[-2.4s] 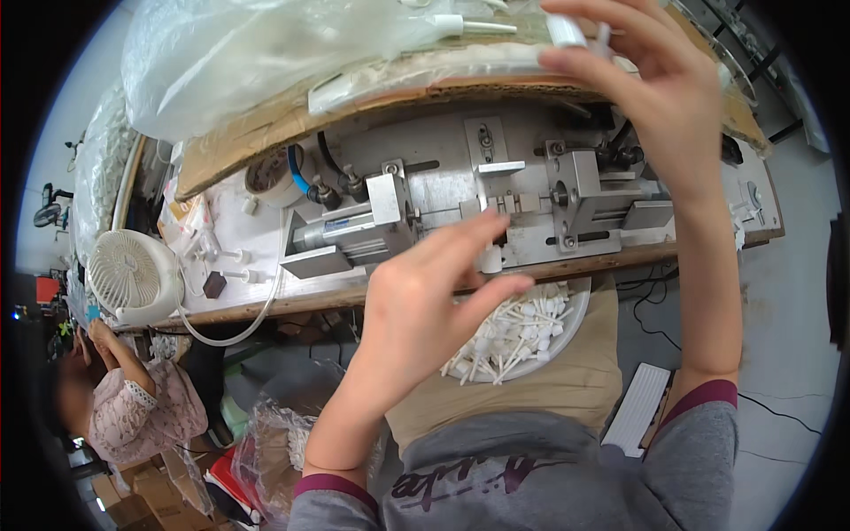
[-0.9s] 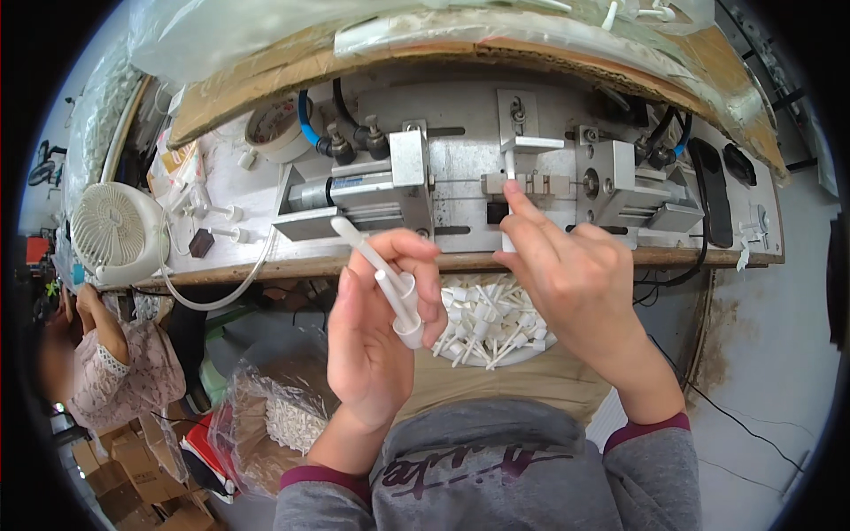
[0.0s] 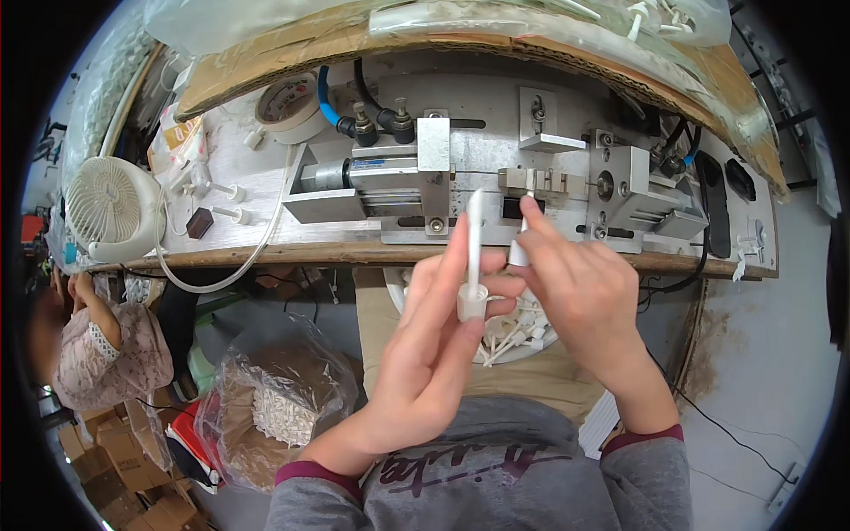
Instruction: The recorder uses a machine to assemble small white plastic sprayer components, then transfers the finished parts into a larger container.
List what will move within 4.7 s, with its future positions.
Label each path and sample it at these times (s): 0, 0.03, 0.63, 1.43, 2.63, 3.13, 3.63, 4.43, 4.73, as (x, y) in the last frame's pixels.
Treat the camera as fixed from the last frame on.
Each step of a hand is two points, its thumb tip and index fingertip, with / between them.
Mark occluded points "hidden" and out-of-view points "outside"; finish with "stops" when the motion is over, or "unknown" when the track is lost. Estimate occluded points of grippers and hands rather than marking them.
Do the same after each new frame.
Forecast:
white plastic colander basket: (485, 319) (485, 319) (485, 319) (485, 319) (494, 303) (486, 305) (486, 302) (493, 304) (493, 302)
batch of white sprayer parts: (511, 325) (511, 325) (511, 325) (511, 325) (493, 312) (485, 312) (487, 302) (485, 297) (481, 296)
white sprayer nozzle: (522, 236) (518, 236) (712, 251) (742, 252) hidden hidden hidden hidden hidden
white sprayer nozzle: (474, 263) (478, 258) (531, 178) hidden hidden hidden hidden hidden hidden
left hand: (479, 326)/(466, 219) (477, 322)/(470, 216) (518, 257)/(529, 224) outside (408, 270)/(396, 250) (355, 266)/(354, 260) (438, 336)/(419, 278) (464, 324)/(439, 266) (396, 259)/(374, 242)
right hand: (533, 274)/(535, 241) (531, 273)/(530, 240) (688, 268)/(722, 256) (737, 258)/(746, 248) (559, 346)/(569, 322) (546, 344)/(551, 321) (463, 357)/(447, 331) (494, 328)/(489, 293) (505, 327)/(489, 286)

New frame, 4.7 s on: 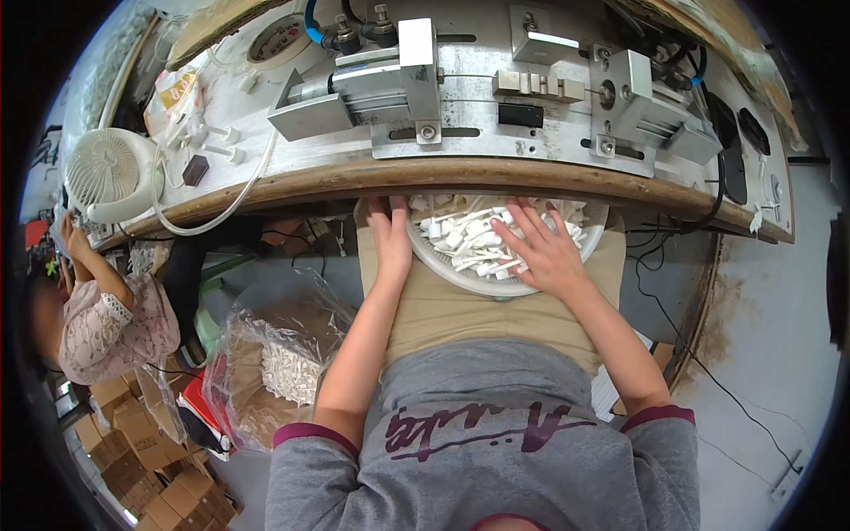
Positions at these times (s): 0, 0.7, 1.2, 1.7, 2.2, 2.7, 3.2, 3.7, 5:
white plastic colander basket: (499, 239) (501, 200) (474, 203) (372, 242) (332, 268) (290, 351) (275, 424) (298, 405) (232, 448)
batch of white sprayer parts: (489, 239) (504, 208) (474, 209) (369, 251) (327, 276) (286, 364) (277, 428) (286, 403) (271, 402)
left hand: (399, 199)/(376, 185) (422, 204)/(419, 207) (409, 251)/(396, 248) (325, 315)/(324, 311) (296, 341)/(300, 332) (266, 419)/(268, 406) (286, 476)/(293, 473) (338, 421)/(326, 420) (250, 415)/(225, 419)
right hand: (514, 269)/(494, 221) (598, 195)/(593, 194) (566, 196)/(562, 196) (470, 218)/(467, 213) (427, 232)/(417, 218) (365, 309)/(362, 297) (293, 386)/(302, 380) (308, 387)/(324, 375) (342, 346)/(335, 343)

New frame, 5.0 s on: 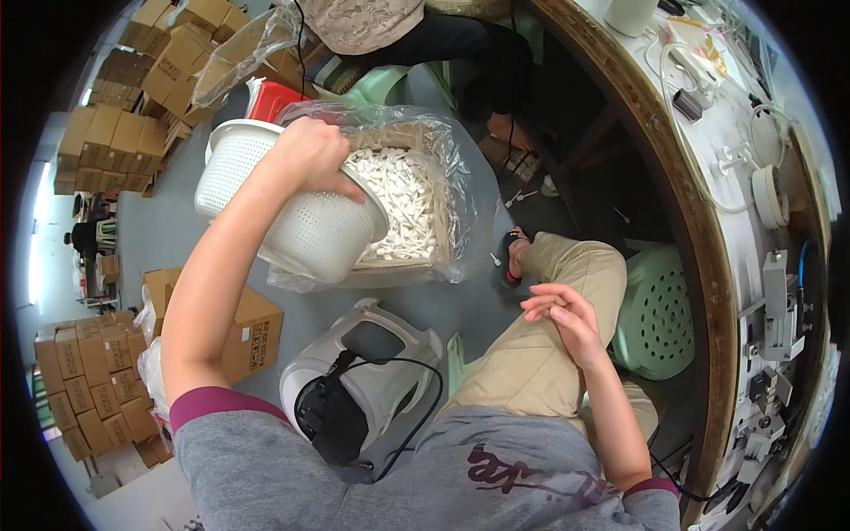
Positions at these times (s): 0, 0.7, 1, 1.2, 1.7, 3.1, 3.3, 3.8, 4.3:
white plastic colander basket: (290, 199) (405, 275) (536, 334) (619, 385) (649, 376) (665, 318) stops
batch of white sprayer parts: (396, 206) (396, 206) (396, 206) (396, 206) (396, 206) (370, 202) (367, 197) (367, 197) (362, 233)
plastic-lined cardboard box: (392, 199) (392, 199) (392, 199) (392, 199) (361, 204) (365, 203) (364, 203) (363, 205) (359, 241)
left hand: (356, 203)/(320, 166) (447, 385)/(382, 362) (499, 447)/(486, 386) (457, 311)/(423, 236) (407, 290)/(400, 248) (301, 256)/(294, 272) (315, 272)/(314, 278) (321, 276)/(318, 278) (325, 304)/(321, 308)
right hand: (552, 310)/(533, 290) (498, 391)/(520, 339) (578, 470)/(591, 462) (624, 511)/(645, 504) (646, 430)/(661, 432) (465, 244)/(486, 209) (444, 219)/(479, 195) (450, 192)/(457, 189) (455, 243)/(459, 240)

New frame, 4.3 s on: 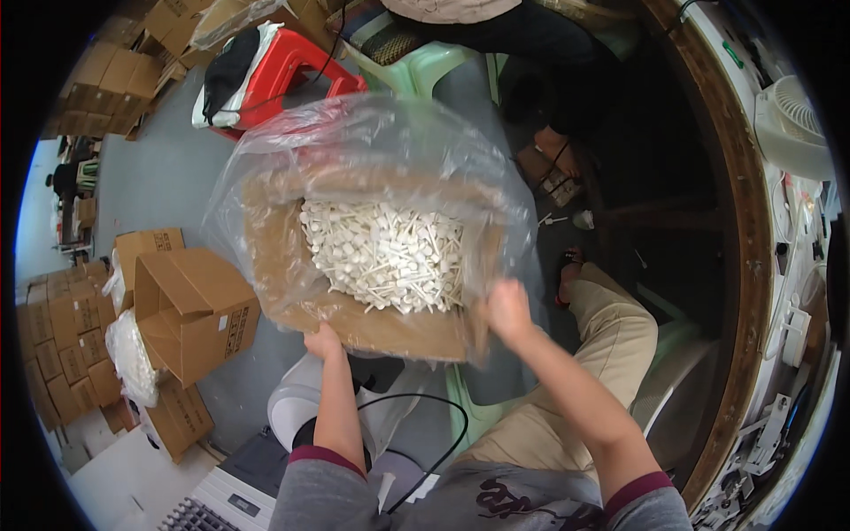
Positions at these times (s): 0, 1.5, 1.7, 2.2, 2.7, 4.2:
white plastic colander basket: (680, 392) (673, 427) (671, 429) (655, 402) (655, 410) (696, 494)
batch of white sprayer parts: (385, 255) (394, 215) (394, 215) (394, 215) (394, 215) hidden
plastic-lined cardboard box: (375, 255) (400, 191) stops
left hand: (321, 315)/(315, 316) (614, 375)/(651, 350) (633, 419)/(681, 414) (593, 444)/(614, 437) (603, 437)/(621, 430) unknown
right hand: (492, 283)/(496, 279) (620, 445)/(639, 432) (621, 443)/(653, 430) (617, 439)/(631, 425) (619, 446)/(633, 433) unknown

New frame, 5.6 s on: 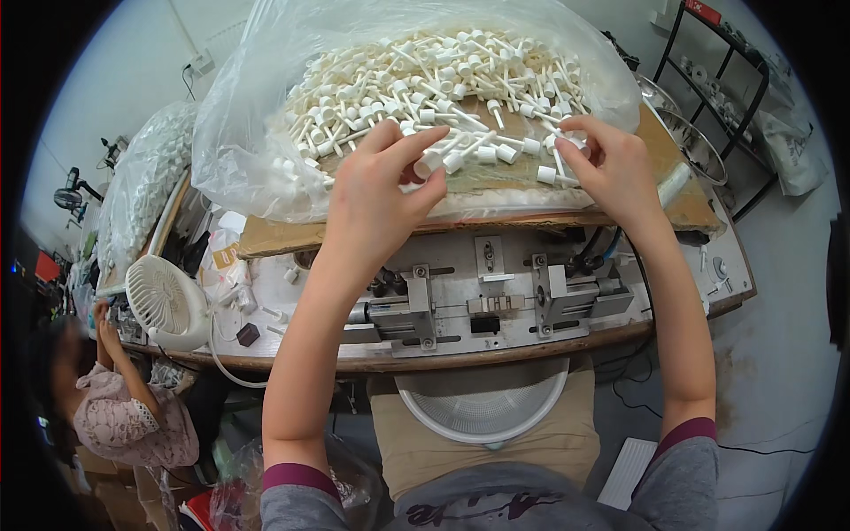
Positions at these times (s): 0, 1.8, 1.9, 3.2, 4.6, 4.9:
white sprayer nozzle: (563, 135) (485, 303) (485, 304) hidden hidden hidden
white sprayer nozzle: hidden (479, 148) (480, 149) (491, 326) hidden hidden
white sprayer nozzle: (555, 178) (555, 178) (555, 178) (517, 325) (700, 171) (724, 280)
white sprayer nozzle: hidden hidden hidden hidden (468, 342) (490, 352)
left hand: (443, 174)/(444, 145) (468, 160)/(472, 139) (468, 160)/(471, 139) (486, 229)/(476, 205) (478, 382)/(482, 349) (493, 391)/(500, 361)
right hand: (560, 147)/(571, 138) (500, 352)/(497, 340) (499, 353)/(496, 339) (524, 354)/(524, 333) (687, 170)/(691, 172) (715, 282)/(723, 283)

